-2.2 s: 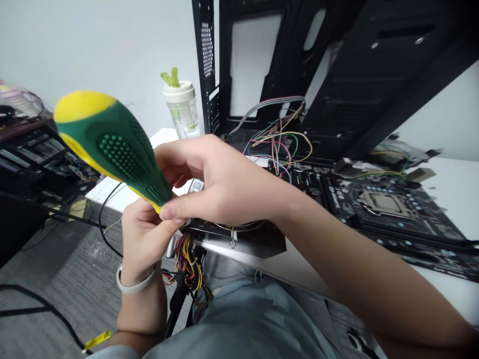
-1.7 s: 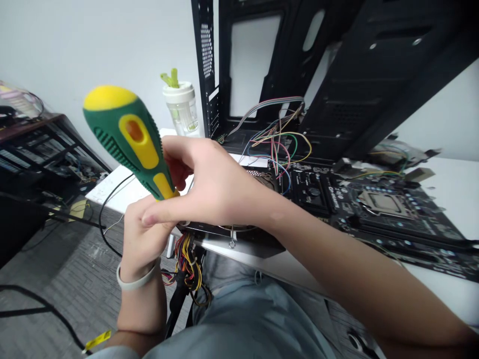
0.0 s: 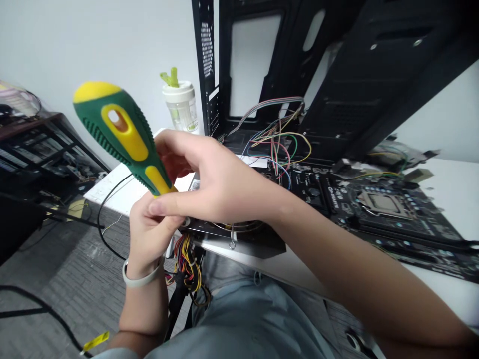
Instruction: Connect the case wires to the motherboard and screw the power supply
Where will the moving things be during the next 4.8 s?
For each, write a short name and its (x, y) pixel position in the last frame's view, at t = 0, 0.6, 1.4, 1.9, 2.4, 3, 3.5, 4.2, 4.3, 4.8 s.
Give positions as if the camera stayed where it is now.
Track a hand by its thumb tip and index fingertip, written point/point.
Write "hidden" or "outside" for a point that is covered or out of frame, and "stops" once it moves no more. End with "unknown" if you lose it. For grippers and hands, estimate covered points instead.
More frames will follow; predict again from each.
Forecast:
green and yellow screwdriver: (135, 152) (131, 151) (130, 151) (137, 149) (146, 150) (140, 152) (151, 152) (146, 153) stops
left hand: (185, 210)/(180, 202) (187, 209)/(180, 209) (187, 210)/(182, 214) unknown
right hand: (148, 207)/(148, 173) (162, 200)/(130, 178) (172, 199)/(127, 177) (153, 210)/(138, 175) (149, 215)/(159, 183) (171, 196)/(129, 177) (166, 200)/(161, 184) (172, 199)/(162, 184) (174, 199)/(160, 184) (174, 201)/(165, 187)

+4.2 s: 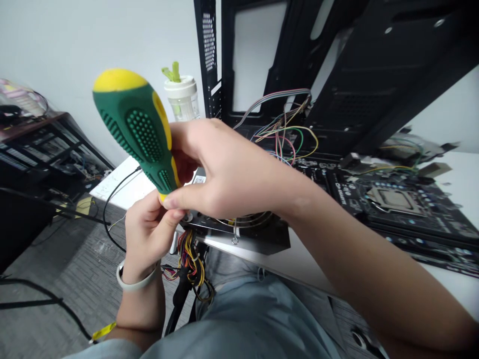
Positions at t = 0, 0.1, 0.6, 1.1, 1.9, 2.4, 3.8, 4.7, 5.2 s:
green and yellow screwdriver: (147, 148) (146, 148) (146, 148) (147, 147) (128, 153) (123, 153) (180, 133) (423, 75) outside
left hand: (184, 208)/(182, 211) (184, 208)/(182, 211) (183, 208)/(179, 214) (184, 208)/(179, 213) (186, 208)/(184, 209) (176, 213)/(177, 222) (200, 190)/(201, 198) unknown
right hand: (173, 193)/(162, 178) (175, 194)/(161, 178) (175, 196)/(166, 181) (172, 192)/(168, 181) (177, 195)/(167, 184) (176, 199)/(171, 195) (235, 130)/(191, 34) (420, 109)/(404, 92) outside

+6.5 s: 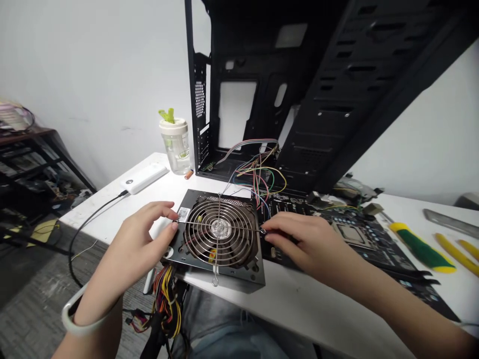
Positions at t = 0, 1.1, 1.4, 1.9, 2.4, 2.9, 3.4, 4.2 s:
round wire fan grille: (220, 228) (227, 247) (228, 238) (225, 230) (223, 230) (221, 230) (221, 229) (198, 177)
left hand: (178, 220)/(177, 220) (186, 294)/(190, 288) (184, 266)/(190, 275) (183, 245)/(187, 253) (184, 242)/(184, 248) (180, 247)/(182, 253) (173, 264)/(183, 254) (180, 255)/(169, 221)
right hand: (268, 229)/(262, 235) (313, 289)/(282, 280) (305, 289)/(282, 283) (286, 278)/(267, 270) (271, 277)/(261, 275) (269, 267)/(261, 279) (275, 278)/(262, 240) (254, 292)/(262, 247)

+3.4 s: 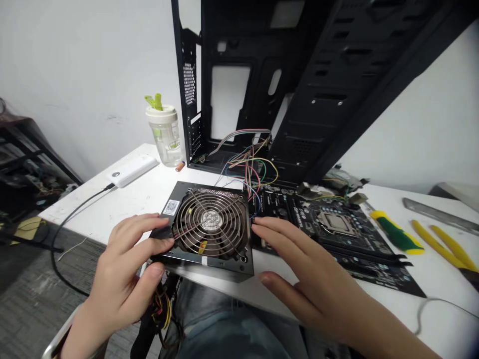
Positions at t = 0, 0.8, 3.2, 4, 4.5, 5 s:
power supply unit: (210, 228) (205, 228) (202, 185) stops
round wire fan grille: (211, 221) (187, 167) stops
metal CPU socket retention plate with lever: (338, 224) (338, 224) (338, 224) (338, 224) (330, 219) (330, 218)
left hand: (160, 258)/(171, 248) (168, 249)/(154, 215) (286, 171)/(268, 181) (367, 291)/(358, 271) (346, 296)/(334, 260) (339, 296)/(333, 253)
right hand: (263, 268)/(252, 231) (243, 282)/(251, 238) outside/(475, 225) (350, 239)/(337, 243) (344, 241)/(321, 233) (342, 243)/(324, 234)

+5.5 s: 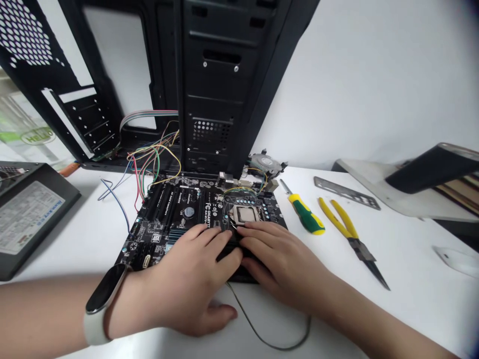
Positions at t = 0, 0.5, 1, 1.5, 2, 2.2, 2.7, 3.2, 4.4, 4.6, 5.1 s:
metal CPU socket retention plate with lever: (244, 216) (246, 216) (244, 214) (246, 215) (252, 215) (252, 215) (266, 206) (276, 212) (281, 217) stops
left hand: (237, 307)/(236, 259) (236, 297)/(235, 263) (225, 274)/(238, 257) (223, 268)/(232, 258) stops
right hand: (246, 252)/(237, 246) (235, 272)/(230, 239) (228, 280)/(230, 245) (235, 289)/(237, 247) (273, 217)/(273, 200) (277, 207)/(275, 194) (268, 211)/(270, 185) (294, 206)/(285, 176) (286, 194)/(307, 216) (285, 195)/(301, 216) (261, 220)/(254, 216)

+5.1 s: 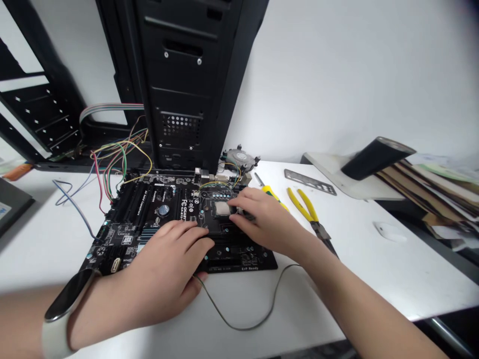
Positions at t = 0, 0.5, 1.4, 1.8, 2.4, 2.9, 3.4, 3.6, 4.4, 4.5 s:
square CPU chip: (222, 208) (223, 209) (270, 180) (271, 181) (264, 198) (265, 202) stops
left hand: (198, 264)/(211, 247) (199, 266)/(211, 247) (198, 264)/(211, 245) (198, 265)/(210, 246) (194, 261)/(208, 231) (186, 262)/(194, 245) (179, 264)/(194, 231) (184, 264)/(199, 236) (184, 263)/(190, 236) (184, 263)/(191, 235)
right hand: (233, 213)/(228, 210) (221, 215)/(224, 208) (267, 182)/(282, 186) (272, 184)/(282, 185) (265, 196)/(265, 198) (276, 182)/(269, 180) (250, 217)/(246, 221) (262, 234)/(254, 237) (272, 239)/(260, 239) (274, 240)/(261, 239)

